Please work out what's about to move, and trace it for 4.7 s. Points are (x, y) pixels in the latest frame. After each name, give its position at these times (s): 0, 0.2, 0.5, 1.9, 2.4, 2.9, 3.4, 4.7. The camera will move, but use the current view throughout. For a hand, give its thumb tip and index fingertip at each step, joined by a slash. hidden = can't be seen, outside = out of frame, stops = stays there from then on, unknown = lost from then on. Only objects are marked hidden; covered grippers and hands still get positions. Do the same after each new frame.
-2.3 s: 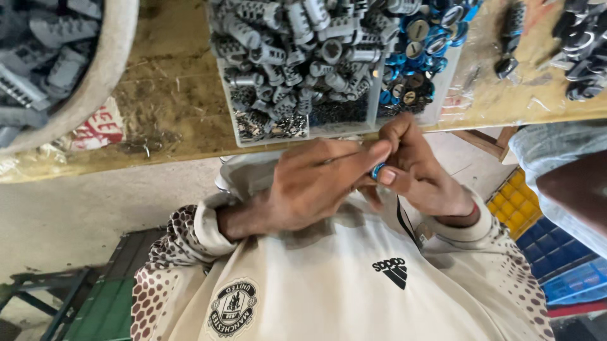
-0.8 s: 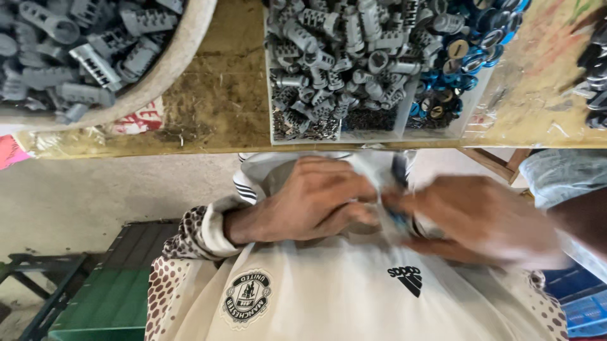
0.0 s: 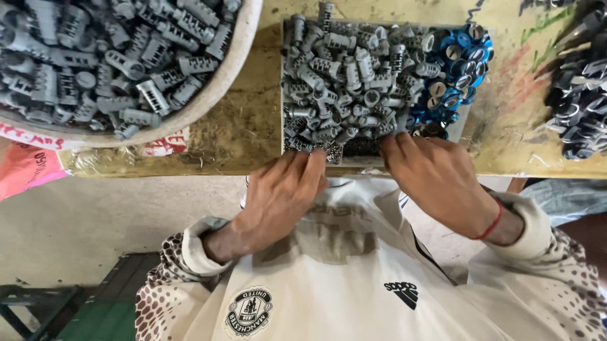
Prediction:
tiny metal shutter with spring: hidden hidden (341, 163) (389, 178) (376, 197) (380, 202) (375, 199) (386, 198)
left hand: (315, 174)/(312, 168) (327, 182)/(320, 176) (327, 183)/(336, 165) (370, 189)/(383, 175) (368, 199)/(371, 194) (373, 203)/(377, 194) (365, 200)/(372, 196) (378, 200)/(383, 194)
right hand: (401, 162)/(393, 142) (391, 159)/(396, 153) (397, 161)/(396, 158) (392, 179)/(397, 172) (390, 195)/(378, 173) (433, 157)/(440, 153) (431, 158)/(430, 152) (427, 149)/(434, 147)

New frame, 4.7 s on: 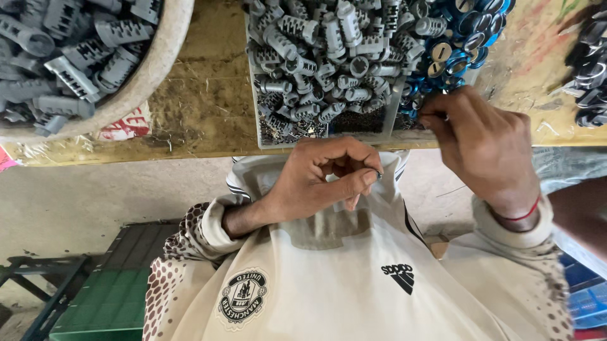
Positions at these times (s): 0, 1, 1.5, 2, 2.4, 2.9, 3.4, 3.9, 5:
tiny metal shutter with spring: (378, 174) (388, 159) (382, 156) (383, 160) hidden hidden hidden hidden hidden
left hand: (369, 177)/(375, 169) (377, 162)/(382, 155) (374, 162)/(384, 149) (368, 168)/(377, 160) (208, 191)/(217, 181) (367, 178)/(361, 164) (286, 188)/(284, 175) (344, 195)/(351, 170) (349, 190)/(354, 177)
right hand: (427, 115)/(435, 112) (406, 164)/(398, 152) (394, 151)/(404, 141) (386, 162)/(405, 152) (395, 153)/(409, 151) (372, 172)/(383, 159) (382, 172)/(393, 158) (360, 192)/(370, 178) (374, 148)/(378, 135)

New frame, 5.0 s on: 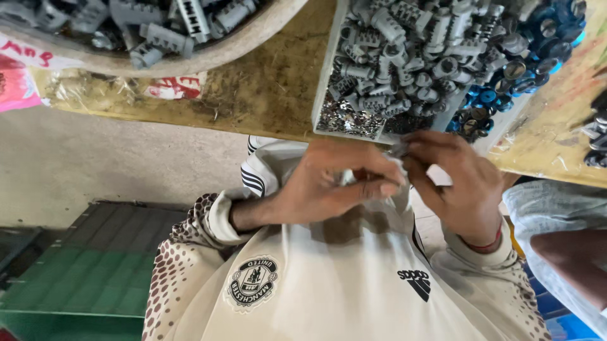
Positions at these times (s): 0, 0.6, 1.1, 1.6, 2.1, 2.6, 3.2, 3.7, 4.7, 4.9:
grey lock cylinder with blue cap: (399, 150) (415, 159) (412, 164) (422, 168) (417, 178) (415, 180) (434, 201) (439, 200) (413, 186) (410, 184)
black-headed key: hidden hidden hidden hidden hidden hidden hidden (545, 103) (433, 192) (430, 189)
left hand: (387, 191)/(393, 179) (398, 165)/(393, 164) (398, 169)/(392, 169) (407, 176)/(414, 161) (385, 195)/(413, 188) (390, 192)/(394, 185) (404, 208)/(422, 192) (408, 208)/(431, 191) (396, 198)/(419, 174) (411, 205)/(427, 163)
right hand: (409, 155)/(420, 143) (421, 152)/(422, 150) (420, 155)/(417, 156) (397, 171)/(424, 160) (472, 124)/(488, 119) (413, 187)/(426, 170) (586, 108)/outside (591, 131)/(600, 121) (423, 193)/(418, 167) (435, 195)/(436, 162)

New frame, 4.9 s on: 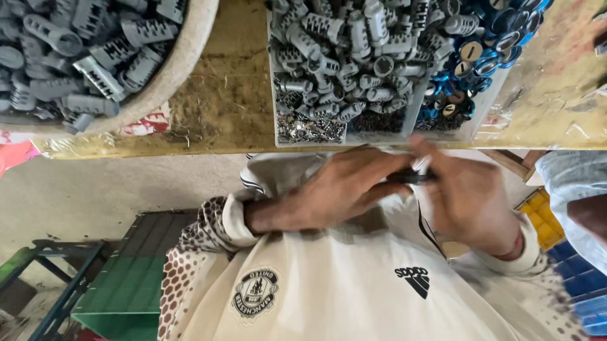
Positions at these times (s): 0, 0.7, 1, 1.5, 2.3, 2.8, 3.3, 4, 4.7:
grey lock cylinder with blue cap: (398, 176) (570, 46) stops
black-headed key: (424, 177) (560, 71) stops
tiny metal shutter with spring: hidden hidden hidden (341, 151) (399, 148) (394, 156) (392, 159) (398, 167) (400, 169)
left hand: (403, 197)/(413, 152) (306, 144)/(300, 135) (310, 149)/(302, 135) (333, 157)/(334, 145) (379, 162)/(388, 146) (384, 160)/(385, 146) (384, 165)/(390, 154) (389, 168)/(396, 159) (389, 171)/(395, 162)
right hand: (436, 180)/(430, 147) (404, 139)/(387, 121) (406, 136)/(393, 119) (405, 134)/(399, 128) (404, 149)/(393, 151) (403, 156)/(417, 140) (444, 119)/(457, 115) (462, 122)/(467, 117) (401, 175)/(410, 164)

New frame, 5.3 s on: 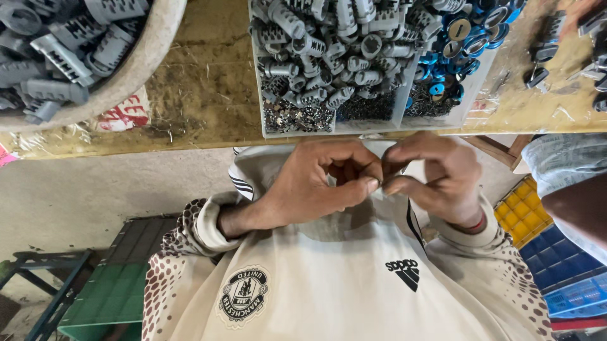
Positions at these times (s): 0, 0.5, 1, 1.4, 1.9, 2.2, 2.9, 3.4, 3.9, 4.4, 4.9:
grey lock cylinder with blue cap: (553, 27) (553, 27) (553, 27) (553, 27) (553, 27) (553, 27) (553, 27) (553, 27) (548, 43) (404, 104) hidden
grey lock cylinder with blue cap: hidden (344, 102) (384, 159) (380, 154) (371, 144) (364, 167) (392, 166) (395, 174) (399, 169) (378, 153) (467, 25)
black-headed key: (544, 53) (544, 53) (544, 53) (544, 53) (544, 53) (544, 53) (544, 53) (544, 53) (539, 68) (410, 125) hidden
black-headed key: (536, 77) (536, 77) (536, 77) (536, 77) (536, 77) (536, 77) (536, 77) (536, 77) (529, 88) (408, 151) hidden
tiny metal shutter with spring: (380, 182) (381, 206) (374, 160) (372, 158) hidden hidden hidden hidden hidden hidden hidden
left hand: (367, 186)/(374, 178) (370, 203)/(373, 199) (365, 167)/(363, 162) (364, 166)/(352, 165) (368, 163)/(361, 149) (358, 179)/(364, 170) (371, 171)/(370, 173) (385, 181)/(409, 161) (395, 172)/(406, 154) (371, 160)/(379, 138) (327, 165)/(337, 165)
right hand: (393, 189)/(402, 155) (350, 109)/(356, 95) (385, 156)/(387, 142) (390, 148)/(381, 145) (386, 147)/(384, 138) (422, 119)/(429, 114) (411, 170)/(405, 157) (394, 174)/(402, 137) (521, 93)/(546, 87) (394, 157)/(430, 140) (419, 94)/outside

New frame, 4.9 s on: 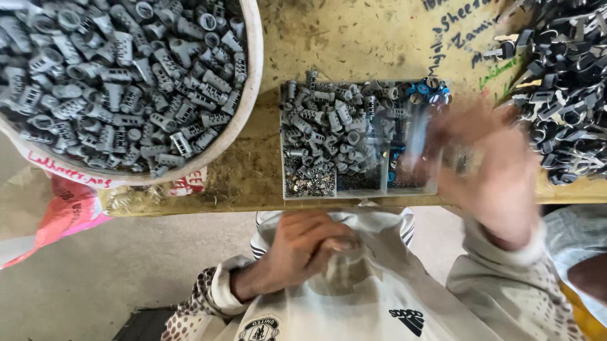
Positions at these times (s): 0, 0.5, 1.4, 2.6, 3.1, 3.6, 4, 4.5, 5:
tiny metal shutter with spring: hidden hidden (304, 172) (365, 201) (371, 210) (372, 205) (375, 209) (384, 214) (381, 210)
left hand: (336, 232)/(344, 233) (290, 199)/(301, 179) (296, 176)/(297, 167) (358, 206)/(359, 195) (365, 211)/(368, 203) (365, 205)/(367, 196) (370, 209)/(373, 201) (380, 218)/(383, 208) (373, 213)/(376, 206)
right hand: (397, 175)/(415, 116) (383, 191)/(368, 175) (358, 175)/(362, 168) (369, 196)/(374, 177) (425, 190)/(424, 183) (426, 172)/(428, 167) (413, 184)/(418, 174) (423, 180)/(419, 176) (422, 184)/(418, 177)

